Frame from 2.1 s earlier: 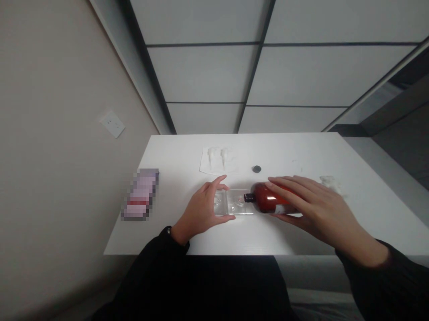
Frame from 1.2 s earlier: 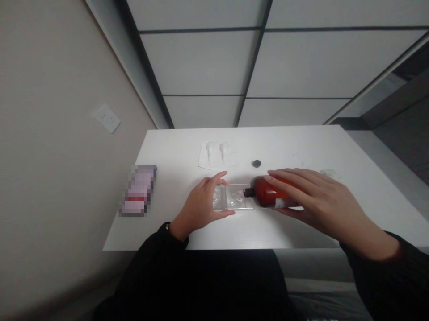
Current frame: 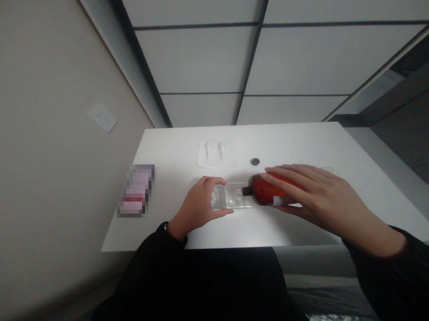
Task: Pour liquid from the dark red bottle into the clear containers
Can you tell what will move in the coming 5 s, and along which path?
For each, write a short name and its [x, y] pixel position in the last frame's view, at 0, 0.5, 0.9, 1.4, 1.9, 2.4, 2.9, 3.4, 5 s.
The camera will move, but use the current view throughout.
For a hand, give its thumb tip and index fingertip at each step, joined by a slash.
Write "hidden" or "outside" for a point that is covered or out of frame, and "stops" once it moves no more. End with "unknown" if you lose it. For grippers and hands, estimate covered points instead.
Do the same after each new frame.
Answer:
dark red bottle: [271, 189] [271, 189] [270, 189] [270, 188] [270, 188] [269, 188] [268, 188] [268, 187] [257, 186]
left hand: [229, 209]/[226, 186] [229, 210]/[226, 185] [229, 210]/[226, 186] [232, 210]/[232, 185] [231, 209]/[229, 183] [230, 211]/[227, 178] [230, 211]/[227, 179] [235, 219]/[226, 175] [192, 174]/[200, 166]
right hand: [278, 192]/[264, 177] [278, 191]/[263, 177] [279, 191]/[263, 177] [280, 189]/[263, 177] [279, 189]/[262, 176] [279, 188]/[261, 177] [278, 188]/[259, 178] [276, 189]/[255, 179] [263, 185]/[254, 186]

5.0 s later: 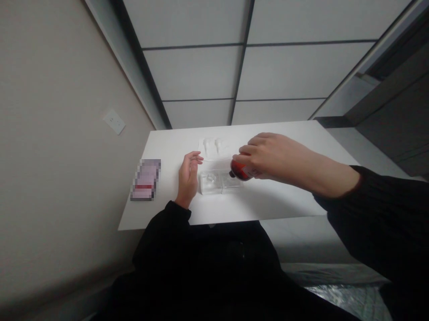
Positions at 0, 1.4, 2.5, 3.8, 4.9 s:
dark red bottle: [244, 165] [238, 167] [256, 162] [217, 149] [214, 149]
right hand: [249, 163]/[242, 165] [240, 161]/[240, 166] [257, 174]/[249, 153] [221, 161]/[197, 168] [220, 164]/[193, 180]

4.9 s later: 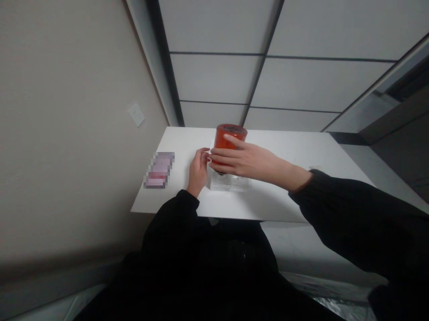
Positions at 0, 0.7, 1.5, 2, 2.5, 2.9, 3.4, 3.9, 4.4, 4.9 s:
dark red bottle: [229, 146] [228, 147] [265, 169] [261, 168] stops
left hand: [206, 153]/[210, 152] [206, 153]/[210, 153] [238, 187]/[233, 160] [230, 184]/[234, 157] [218, 178]/[208, 154] [207, 186]/[200, 170] [209, 188]/[206, 174] [206, 189]/[206, 176] stops
right hand: [233, 160]/[207, 171] [231, 166]/[203, 175] [262, 175]/[272, 157] [255, 179]/[263, 156] [286, 166]/[279, 163] [276, 167]/[278, 162] [273, 166]/[276, 162] [269, 167]/[271, 163] [280, 169]/[286, 185] [275, 165]/[277, 165]

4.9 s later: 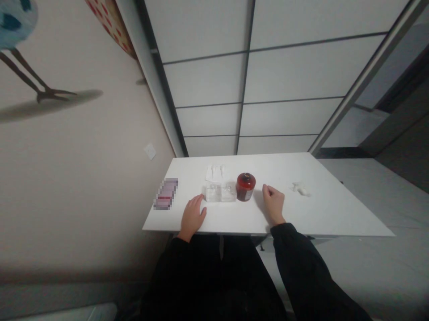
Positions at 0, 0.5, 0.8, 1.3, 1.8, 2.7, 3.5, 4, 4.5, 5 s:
dark red bottle: [245, 187] [245, 187] [245, 187] [245, 187] [245, 187] [245, 187] [245, 187] [245, 187] [246, 183] [244, 179]
left hand: [203, 208]/[205, 197] [204, 208]/[205, 196] [205, 209]/[207, 198] [198, 203]/[196, 187] [204, 173]/[205, 169] [206, 171]/[205, 169] [207, 172]/[207, 170] [207, 172]/[207, 171] [207, 173]/[208, 171] [208, 170]/[209, 166]
right hand: [259, 184]/[263, 184] [259, 187]/[261, 192] [259, 190]/[260, 187] [259, 185]/[259, 178] [246, 181]/[241, 176] [245, 180]/[249, 174] [245, 180]/[243, 173] [246, 180]/[247, 170] [249, 176]/[241, 177] [256, 171]/[243, 166]

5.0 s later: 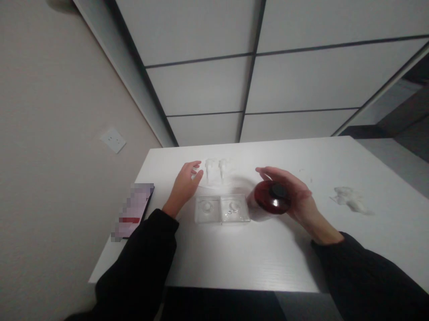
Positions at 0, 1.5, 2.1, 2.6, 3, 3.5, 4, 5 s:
white pump top: [209, 166] [203, 205] [205, 205] [206, 205] [206, 205] [207, 205] [205, 209] [205, 209]
left hand: [200, 170]/[201, 162] [210, 210]/[209, 202] [216, 221]/[211, 199] [215, 221]/[214, 200] [216, 221]/[216, 212] [216, 221]/[215, 205] [144, 203]/[140, 180] [143, 213]/[141, 186]
right hand: [303, 192]/[265, 172] [293, 171]/[271, 181] [289, 169]/[268, 180] unknown

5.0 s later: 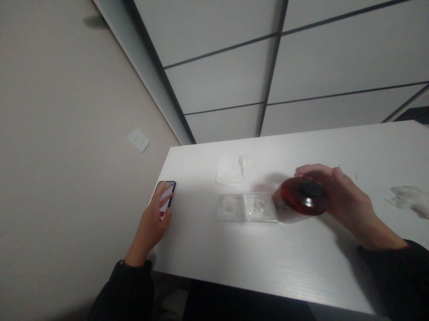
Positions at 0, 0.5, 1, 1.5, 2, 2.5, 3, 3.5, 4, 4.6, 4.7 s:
left hand: [167, 207]/[165, 182] [246, 234]/[230, 195] [247, 223]/[235, 200] [247, 222]/[233, 198] [241, 213]/[228, 200] [236, 208]/[228, 199] [236, 208]/[228, 202] [242, 217]/[236, 197] [243, 221]/[234, 191] [230, 164]/[226, 153] [240, 152]/[237, 154]
right hand: [330, 166]/[300, 177] [331, 166]/[303, 176] [331, 169]/[296, 177] [324, 177]/[285, 179] [321, 180]/[284, 181] [322, 179]/[285, 182] [321, 179]/[286, 182] [317, 179]/[285, 182] [324, 188]/[285, 182] unknown

